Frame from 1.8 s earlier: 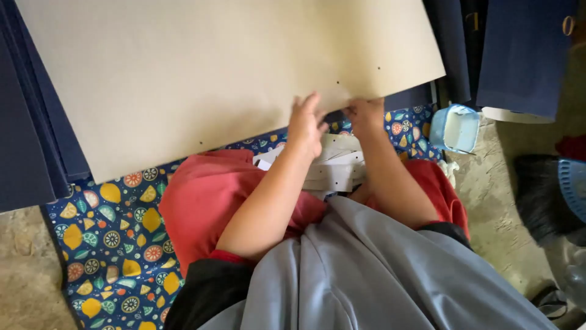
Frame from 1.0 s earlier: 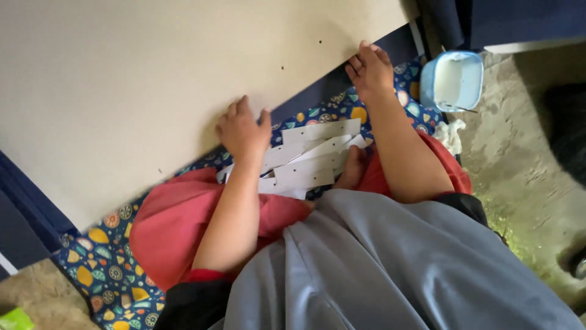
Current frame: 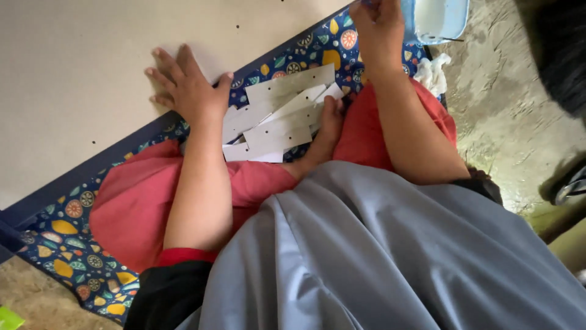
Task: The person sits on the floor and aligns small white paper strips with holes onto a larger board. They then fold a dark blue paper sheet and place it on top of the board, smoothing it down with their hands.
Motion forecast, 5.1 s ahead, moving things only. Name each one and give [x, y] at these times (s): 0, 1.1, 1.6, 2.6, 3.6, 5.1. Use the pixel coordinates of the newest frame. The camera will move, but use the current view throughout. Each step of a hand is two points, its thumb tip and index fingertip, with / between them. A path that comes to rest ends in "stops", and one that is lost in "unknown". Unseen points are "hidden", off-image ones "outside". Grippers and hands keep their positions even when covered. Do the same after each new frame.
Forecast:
white paper strip with holes: [290, 84] [288, 84] [289, 83] [258, 22] [266, 34] [272, 33]
left hand: [228, 75]/[182, 45] [229, 80]/[202, 48] [248, 86]/[244, 79] [204, 45]/[204, 45] [220, 58]/[207, 38] [233, 56]/[229, 45]
right hand: [357, 9]/[366, 12] [338, 68]/[334, 64] [333, 68]/[331, 63] outside [313, 3]/outside [309, 3]/[311, 6]

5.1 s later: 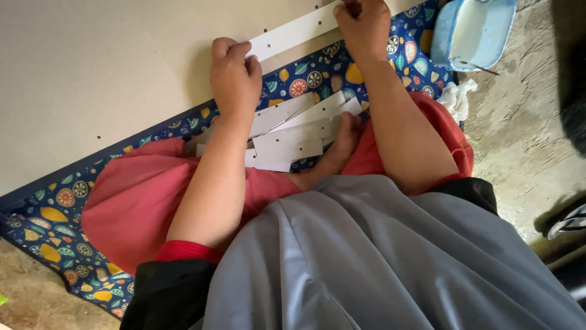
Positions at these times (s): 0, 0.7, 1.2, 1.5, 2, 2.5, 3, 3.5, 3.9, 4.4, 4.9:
white paper strip with holes: [294, 33] [294, 34] [295, 35] [295, 35] [296, 36] [295, 34] [295, 34] [296, 35] [297, 33] [296, 31] [296, 7]
left hand: [250, 55]/[248, 43] [251, 57]/[249, 46] [251, 58]/[249, 47] [251, 58]/[249, 47] [251, 58]/[250, 47] [251, 57]/[250, 46] [252, 58]/[252, 43] [253, 59]/[255, 41] [255, 58]/[256, 40] [270, 66]/[254, 38] [244, 53]/[251, 36]
right hand: [340, 7]/[341, 11] [341, 6]/[340, 5] [343, 8]/[340, 2] [342, 8]/[339, 1] [342, 8]/[339, 2] [342, 6]/outside [343, 8]/[338, 3] [342, 9]/[339, 1] [343, 6]/outside outside outside

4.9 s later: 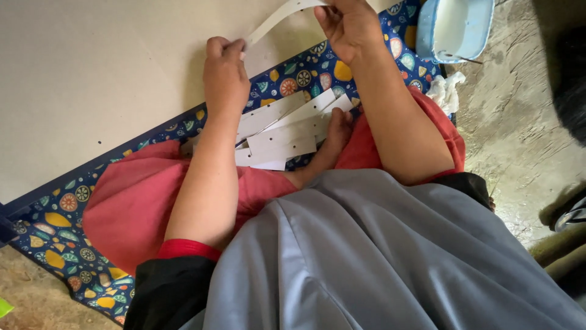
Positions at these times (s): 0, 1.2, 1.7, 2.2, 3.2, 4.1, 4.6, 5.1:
large beige paper board: [128, 62] [128, 62] [128, 62] [128, 61] [166, 38] [180, 14] [156, 31] [168, 27]
white paper strip with holes: [283, 10] hidden hidden [364, 3] [268, 25] outside outside [244, 1]
left hand: [236, 56]/[242, 40] [252, 63]/[234, 29] [265, 74]/[244, 33] [252, 61]/[257, 63] [227, 61]/[225, 74] [188, 33]/[192, 22] [227, 47]/[204, 21] [228, 54]/[234, 53]

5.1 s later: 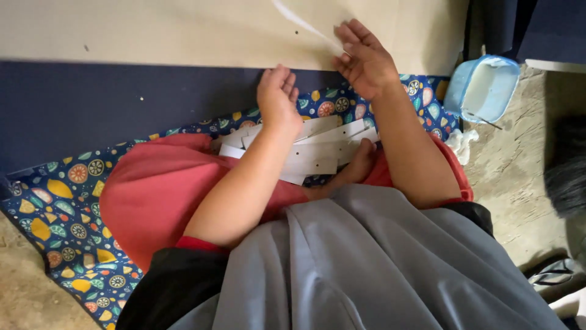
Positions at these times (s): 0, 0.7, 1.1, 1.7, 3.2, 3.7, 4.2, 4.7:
large beige paper board: [233, 32] [232, 20] [237, 23] [237, 24] [233, 21] [225, 16] stops
white paper strip with holes: [304, 25] [304, 23] [286, 59] [290, 42] [295, 29] [328, 5] [291, 23] [273, 59]
left hand: [279, 69]/[283, 68] [286, 66]/[286, 60] [285, 63]/[278, 50] [294, 67]/[283, 56] [289, 60]/[283, 55] [290, 59]/[279, 52] [281, 59]/[278, 50] [290, 62]/[283, 49]
right hand: [345, 46]/[349, 25] [340, 39]/[344, 14] [326, 47]/[328, 15] [333, 43]/[334, 15] [342, 40]/[344, 21] [358, 29]/[363, 10] [341, 38]/[343, 17] [327, 46]/[327, 22]

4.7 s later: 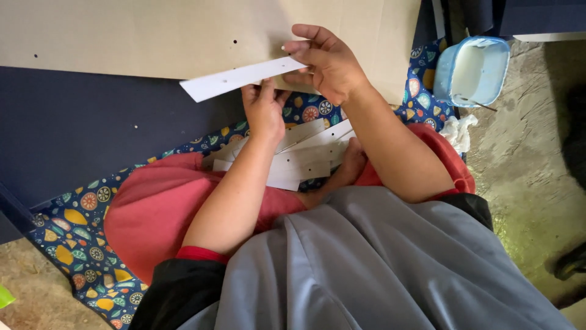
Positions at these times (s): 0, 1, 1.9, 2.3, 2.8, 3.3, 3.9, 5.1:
large beige paper board: [206, 40] [217, 48] stops
white paper strip with holes: [247, 75] [299, 59] [309, 78] [287, 74] stops
left hand: [267, 75]/[260, 64] [252, 67]/[254, 66] [243, 75]/[244, 65] [249, 75]/[242, 68] stops
right hand: [296, 56]/[294, 33] [346, 42]/[349, 21] [356, 72]/[358, 59] [334, 67]/[334, 54] [330, 68]/[329, 52] stops

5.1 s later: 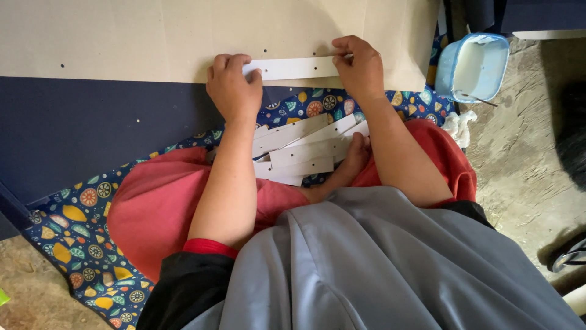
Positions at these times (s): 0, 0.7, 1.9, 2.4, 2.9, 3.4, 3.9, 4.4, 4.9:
left hand: [254, 70]/[248, 60] [255, 68]/[247, 58] [252, 69]/[237, 47] [252, 68]/[239, 48] [252, 68]/[240, 48] [252, 67]/[241, 47] [253, 67]/[241, 46] [252, 67]/[241, 47] [257, 70]/[255, 51]
right hand: [339, 58]/[335, 44] [339, 56]/[335, 42] [338, 58]/[332, 51] [337, 51]/[338, 40] [331, 68]/[329, 54] [331, 72]/[326, 60] stops

